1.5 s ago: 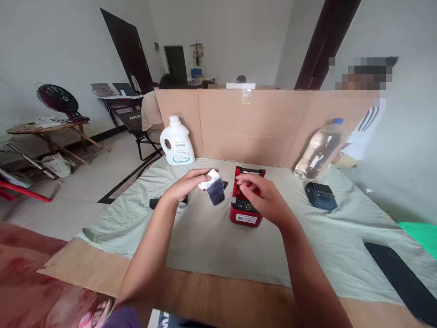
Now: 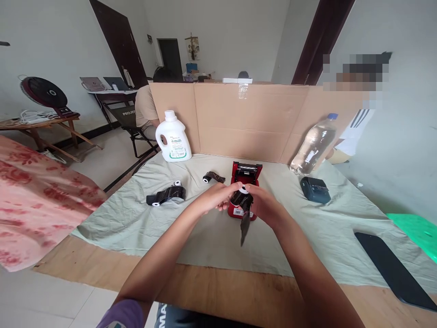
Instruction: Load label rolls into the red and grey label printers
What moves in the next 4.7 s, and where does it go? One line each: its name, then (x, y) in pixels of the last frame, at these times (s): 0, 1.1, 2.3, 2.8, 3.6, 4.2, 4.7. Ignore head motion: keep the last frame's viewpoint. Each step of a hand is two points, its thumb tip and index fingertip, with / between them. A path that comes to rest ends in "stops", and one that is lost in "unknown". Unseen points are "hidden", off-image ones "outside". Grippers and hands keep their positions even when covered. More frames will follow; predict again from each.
white label roll with long black strip: (242, 197) (253, 193) (243, 187) (234, 193) (231, 190) (246, 189) (241, 191)
left hand: (243, 182)/(228, 201) (241, 191)/(245, 183) (235, 179)/(234, 184) (244, 185)/(239, 189) (228, 181)/(239, 194) (239, 203)/(237, 211) (238, 203)/(242, 196)
right hand: (243, 186)/(239, 191) (252, 181)/(248, 181) (250, 177)/(243, 171) (241, 185)/(238, 178) (236, 190)/(231, 185) (251, 186)/(246, 181) (245, 190)/(243, 189)

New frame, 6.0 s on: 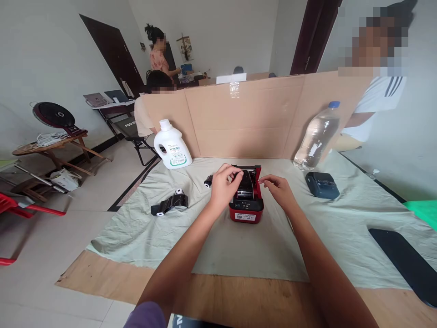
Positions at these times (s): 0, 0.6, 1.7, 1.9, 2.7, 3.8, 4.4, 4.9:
white label roll with long black strip: (246, 185) (241, 186) (247, 201) (247, 199) (246, 197) hidden hidden hidden
left hand: (241, 173)/(243, 174) (240, 160)/(238, 164) (256, 211)/(255, 219) (257, 207)/(258, 213) (256, 209)/(258, 221) (233, 194)/(225, 205) (235, 193)/(228, 200) (235, 194)/(227, 201)
right hand: (264, 182)/(259, 183) (243, 199)/(243, 186) (248, 191)/(241, 194) (249, 189)/(237, 192) (264, 167)/(262, 167) (258, 193)/(257, 179) stops

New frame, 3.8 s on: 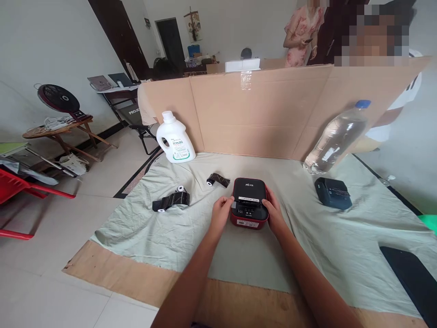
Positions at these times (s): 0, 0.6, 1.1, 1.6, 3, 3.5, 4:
red label printer with black lid: (249, 202) (250, 203) (249, 202) (250, 201) hidden (183, 166) (183, 167)
small label roll with short black strip: (216, 179) (216, 179) (216, 179) (217, 180) (201, 201) stops
left hand: (236, 199)/(227, 210) (239, 198)/(230, 204) (238, 199)/(230, 205) (215, 183)/(214, 173) unknown

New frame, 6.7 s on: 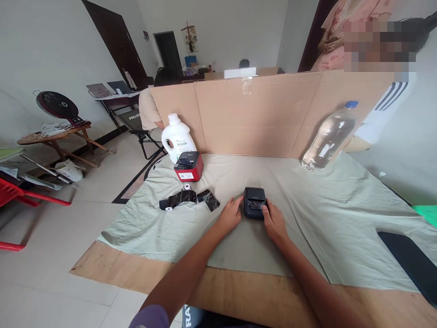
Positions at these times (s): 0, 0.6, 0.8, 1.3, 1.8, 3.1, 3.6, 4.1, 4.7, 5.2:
black label roll with white core: (170, 203) (170, 203) (170, 203) (170, 203) (170, 203) (168, 194) (190, 189) (239, 193) (255, 192) (255, 190)
left hand: (237, 212)/(247, 196) (239, 205)/(244, 191) (240, 198)/(244, 185) (253, 196)/(257, 195) (253, 194)/(258, 191) (164, 197)/(169, 200) (184, 191)/(183, 195) (237, 197)/(240, 193) (248, 196)/(253, 189) (254, 197)/(254, 194)

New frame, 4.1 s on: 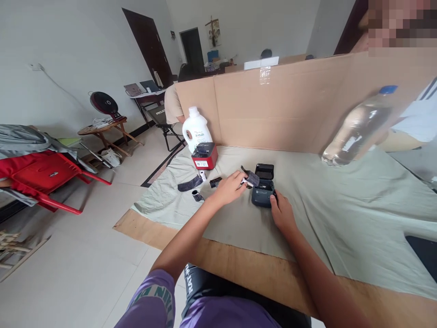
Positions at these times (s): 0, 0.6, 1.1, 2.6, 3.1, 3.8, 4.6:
grey label printer: (263, 190) (264, 191) (264, 191) (262, 185) (262, 190) (263, 194) (322, 188)
black label roll with white core: (249, 179) (266, 182) (266, 180) (264, 195) (264, 198) (265, 207) (329, 200)
left hand: (246, 183)/(249, 180) (258, 186)/(263, 180) (264, 187)/(264, 184) (254, 199)/(260, 198) (254, 202)/(259, 203) (256, 205)/(260, 206) (320, 203)/(309, 177)
right hand: (272, 196)/(271, 190) (273, 196)/(272, 190) (274, 196)/(272, 190) (267, 185)/(267, 180) (267, 173)/(266, 171) (264, 186)/(265, 179) (343, 179)/(328, 182)

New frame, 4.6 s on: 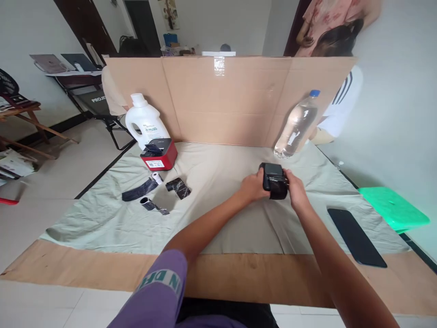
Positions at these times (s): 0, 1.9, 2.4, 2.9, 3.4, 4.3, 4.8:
red label printer with black lid: (159, 154) (169, 148) (225, 188) (223, 188) (222, 189) (220, 187) (217, 187)
grey label printer: (273, 179) (295, 172) stops
white label roll with long black strip: hidden hidden hidden hidden (224, 187) (226, 185) (212, 182)
black label roll with white core: (278, 190) (302, 178) stops
left hand: (272, 192)/(263, 170) (156, 150)/(158, 146) (215, 202)/(208, 182) (215, 206)/(211, 192) (215, 206)/(211, 194) (212, 207)/(211, 192) (211, 207)/(211, 192)

